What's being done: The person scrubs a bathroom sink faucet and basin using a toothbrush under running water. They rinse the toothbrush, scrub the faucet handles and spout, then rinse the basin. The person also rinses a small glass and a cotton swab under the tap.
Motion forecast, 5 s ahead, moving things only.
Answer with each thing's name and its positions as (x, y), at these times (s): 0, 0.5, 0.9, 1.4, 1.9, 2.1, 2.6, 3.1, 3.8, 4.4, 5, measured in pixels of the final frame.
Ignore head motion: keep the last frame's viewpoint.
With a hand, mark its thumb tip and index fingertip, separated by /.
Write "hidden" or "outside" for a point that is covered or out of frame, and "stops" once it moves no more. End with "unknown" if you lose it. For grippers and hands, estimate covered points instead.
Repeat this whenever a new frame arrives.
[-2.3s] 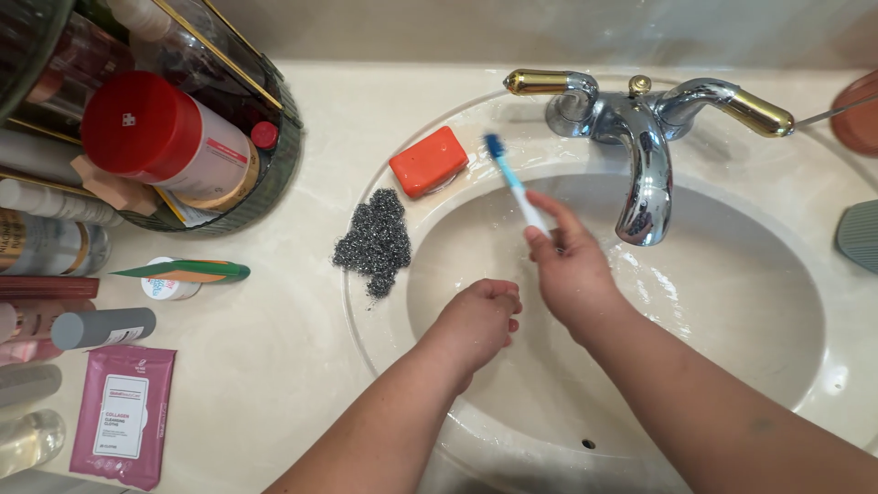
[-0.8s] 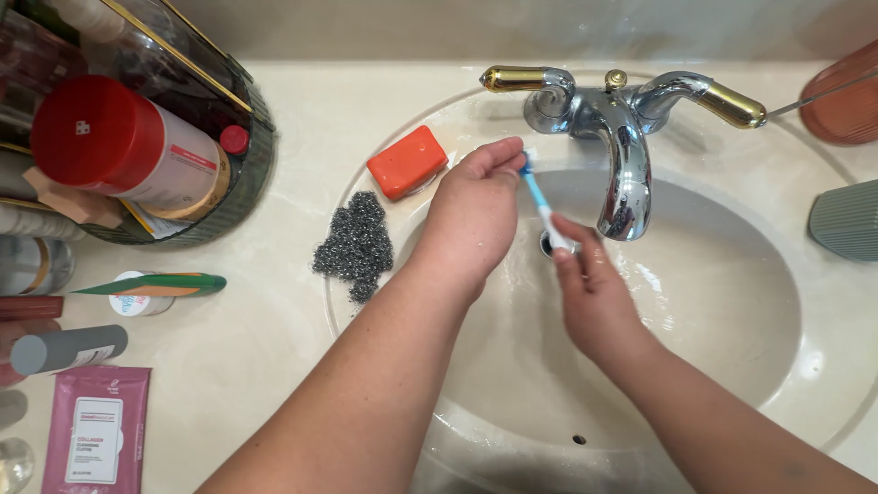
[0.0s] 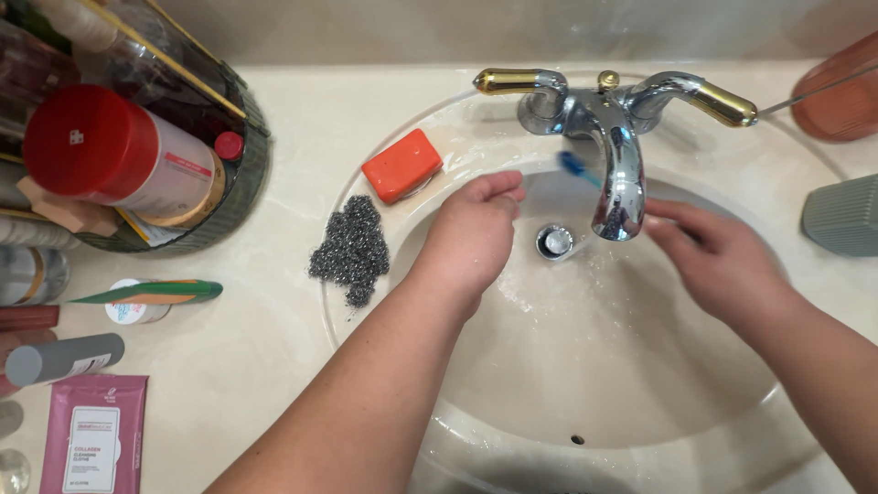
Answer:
blue and white toothbrush: (639, 207) (686, 215) (559, 222) (663, 237) (643, 236) (690, 224) (715, 210) (687, 185) (641, 186) (689, 208) (701, 236)
chrome and gold faucet handle: (702, 95) (702, 95) (702, 95) (702, 95) (702, 95) (702, 95) (702, 95) (702, 95) (702, 95) (702, 95) (736, 102)
left hand: (506, 202)/(518, 178) (513, 214)/(526, 195) (506, 218)/(518, 203) (507, 231)/(521, 215) (565, 247)/(575, 239) (596, 243)/(600, 254) (593, 193)/(626, 198) (542, 146)/(577, 138) (542, 221)/(564, 222) (699, 133)/(702, 117) (711, 100)/(713, 103)
right hand: (653, 228)/(644, 209) (705, 234)/(696, 211) (589, 243)/(574, 224) (675, 256)/(668, 234) (668, 260)/(661, 239) (706, 251)/(700, 230) (737, 239)/(724, 220) (709, 201)/(696, 183) (663, 197)/(651, 182) (708, 216)/(687, 213) (730, 254)/(700, 257)

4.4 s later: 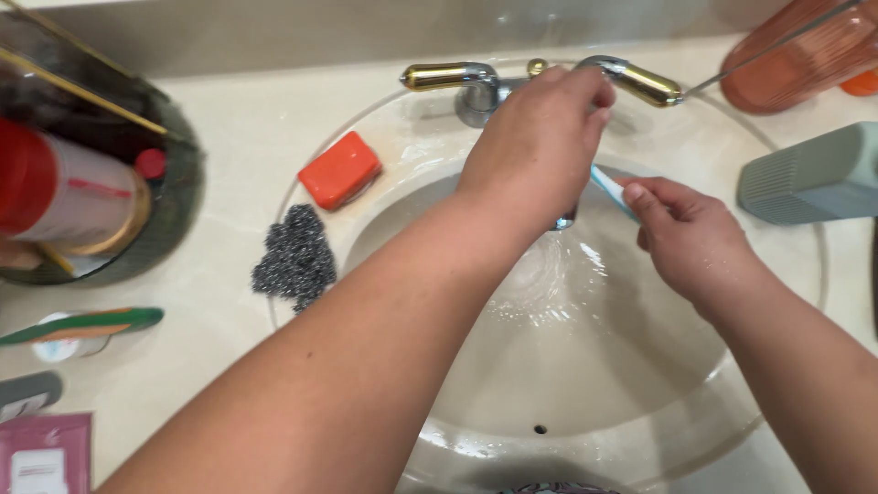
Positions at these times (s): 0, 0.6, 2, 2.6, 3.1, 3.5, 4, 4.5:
blue and white toothbrush: (610, 188) (625, 214) (620, 43) (632, 45) (620, 49) (647, 53) (647, 26) (638, 41)
chrome and gold faucet handle: (635, 80) (641, 78) (619, 63) stops
left hand: (599, 115)/(600, 98) (616, 80)/(619, 83) (486, 163)/(519, 179) outside/(543, 13) (532, 6)/(546, 28) (547, 17)/(560, 37) (538, 20)/(556, 33) (530, 28)/(543, 40)
right hand: (627, 195)/(610, 193) (652, 230)/(628, 234) (654, 34)/(665, 27) (651, 44)/(664, 33) (643, 51)/(657, 48) (678, 46)/(698, 45) (680, 21)/(696, 25) (665, 27)/(681, 26)

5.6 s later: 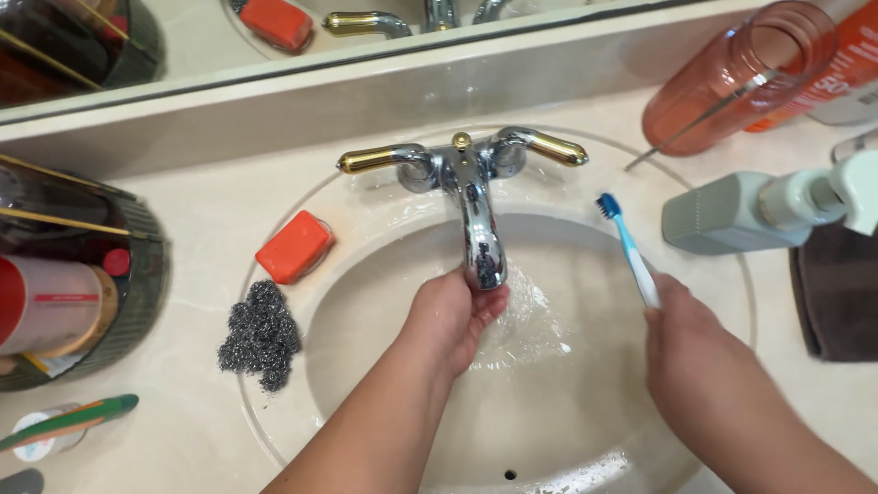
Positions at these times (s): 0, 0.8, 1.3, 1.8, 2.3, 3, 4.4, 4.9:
blue and white toothbrush: (637, 263) (637, 278) (537, 341) (556, 373) (557, 347) (648, 342) (733, 410) (665, 441)
left hand: (472, 268)/(496, 270) (541, 193)/(567, 200) (462, 247)/(453, 225) (507, 283)/(512, 286) (567, 330)/(568, 328) (639, 358)/(645, 323) (693, 424)/(733, 404) (681, 456)/(698, 449)
right hand: (658, 320)/(660, 285) (633, 333)/(653, 292) (554, 358)/(539, 361) (568, 368)/(533, 374) (558, 382)/(568, 359) (689, 457)/(690, 414) (871, 414)/(849, 385) (841, 401)/(810, 370)

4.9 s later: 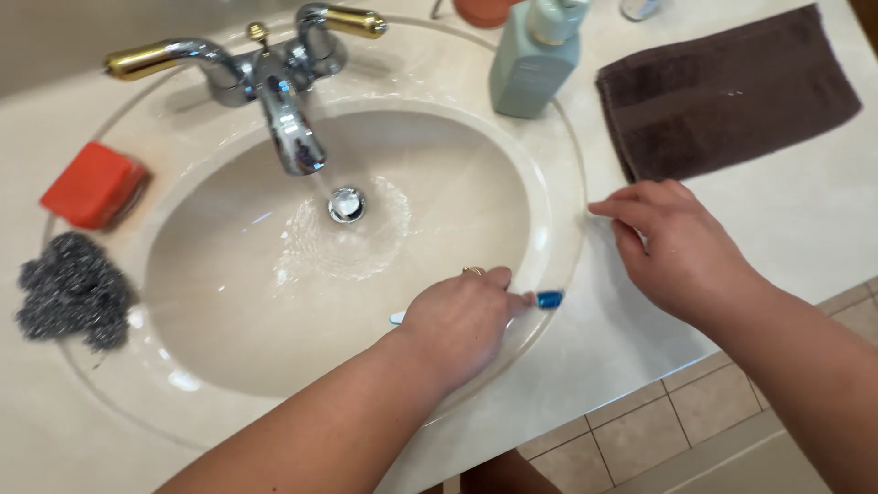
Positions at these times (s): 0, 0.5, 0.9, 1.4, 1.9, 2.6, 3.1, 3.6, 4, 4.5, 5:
blue and white toothbrush: (494, 305) (392, 397) (236, 458) (205, 366) (186, 318) (268, 328) (274, 324) (340, 286) (287, 298) (251, 300) (224, 287)
chrome and gold faucet handle: (344, 19) (344, 19) (344, 19) (344, 19) (344, 19) (344, 19) (344, 19) (344, 19) (371, 44) (356, 11) (356, 11)
left hand: (504, 312)/(524, 307) (383, 413)/(421, 408) (215, 478)/(250, 475) (172, 382)/(230, 352) (174, 330)/(205, 297) (258, 291)/(276, 275) (260, 294)/(279, 277) (328, 250)/(343, 237) (281, 282)/(284, 275) (253, 289)/(248, 280) (228, 281)/(240, 267)
right hand: (619, 229)/(598, 211) (568, 307)/(552, 284) (571, 368)/(550, 334) outside/(280, 478) (346, 478)/(285, 474) (414, 261)/(408, 244) (327, 182)/(330, 184) (342, 199)/(348, 196) (379, 61)/(374, 96) (402, 201)/(423, 215) (419, 315)/(415, 287)

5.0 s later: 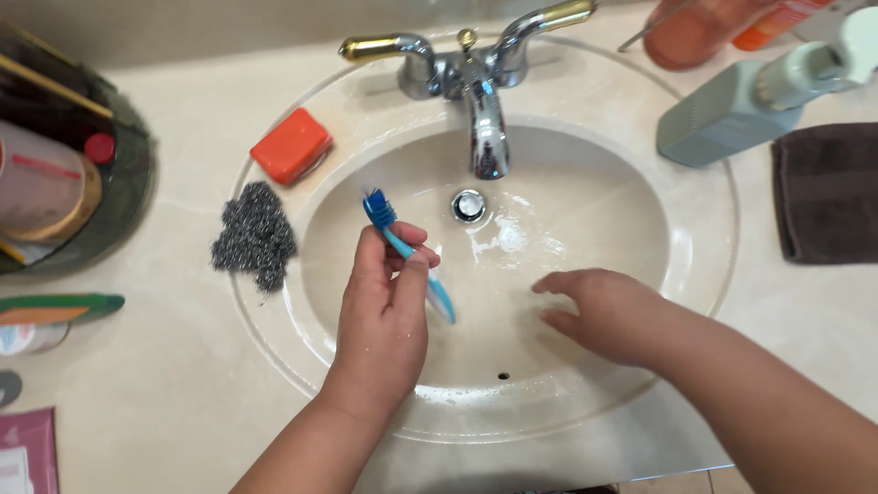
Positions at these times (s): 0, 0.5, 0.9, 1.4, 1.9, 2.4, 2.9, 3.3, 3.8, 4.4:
blue and white toothbrush: (412, 258) (600, 243) (635, 239) (663, 304) (669, 317) (617, 283) (634, 326) (638, 306) (627, 314) (522, 489)
left hand: (421, 253)/(424, 242) (601, 215)/(596, 211) (596, 212)/(542, 215) (530, 274)/(512, 253) (495, 337)/(488, 310) (460, 335)/(462, 298) (462, 358)/(458, 339) (440, 352)/(433, 337) (472, 396)/(478, 348) (523, 489)/(525, 464)
right hand: (547, 318)/(537, 290) (649, 291)/(647, 251) (625, 284)/(628, 253) (674, 327)/(677, 322) (661, 328)/(654, 308) (633, 301)/(634, 277) (634, 326)/(636, 300) (640, 307)/(638, 285) (635, 315)/(634, 292) (558, 474)/(540, 436)

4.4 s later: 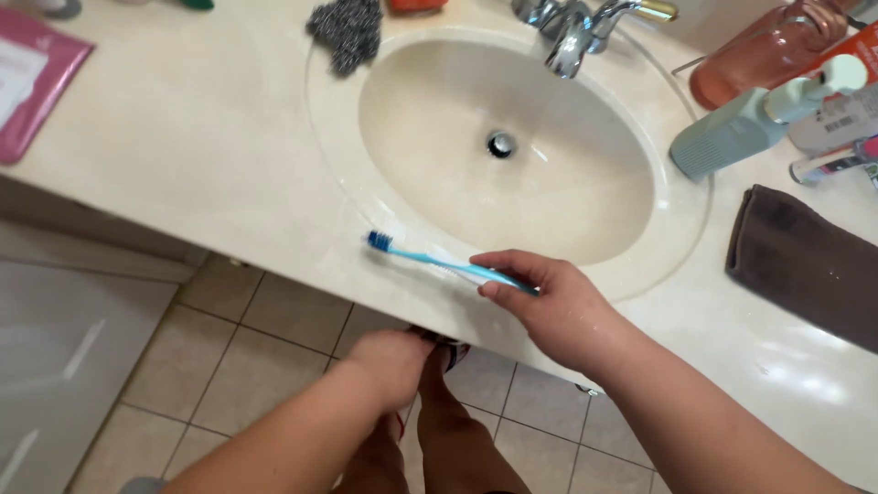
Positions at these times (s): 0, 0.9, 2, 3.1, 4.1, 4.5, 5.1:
blue and white toothbrush: (453, 266) (466, 377) (440, 383) hidden hidden hidden hidden
wooden tilt-out drawer: hidden (415, 332) (444, 351) hidden hidden hidden hidden
pink ribbed glass jar with metal tool: (761, 55) (761, 55) (761, 55) (769, 60) (597, 141) (503, 193) (490, 193)
pale green pump soap dispenser: (748, 126) (748, 126) (748, 126) (748, 126) (748, 178) (734, 195) (711, 185)
left hand: (415, 369)/(426, 358) (450, 407)/(460, 358) (464, 409)/(464, 394) (778, 33)/(819, 18) (688, 93)/(672, 92) (518, 104)/(519, 131) (472, 146)/(487, 165)
right hand: (480, 288)/(476, 271) (523, 398)/(490, 390) (561, 396)/(526, 373) (704, 200)/(687, 189) (759, 156)/(783, 149) (738, 172)/(765, 165) (705, 158)/(734, 153)

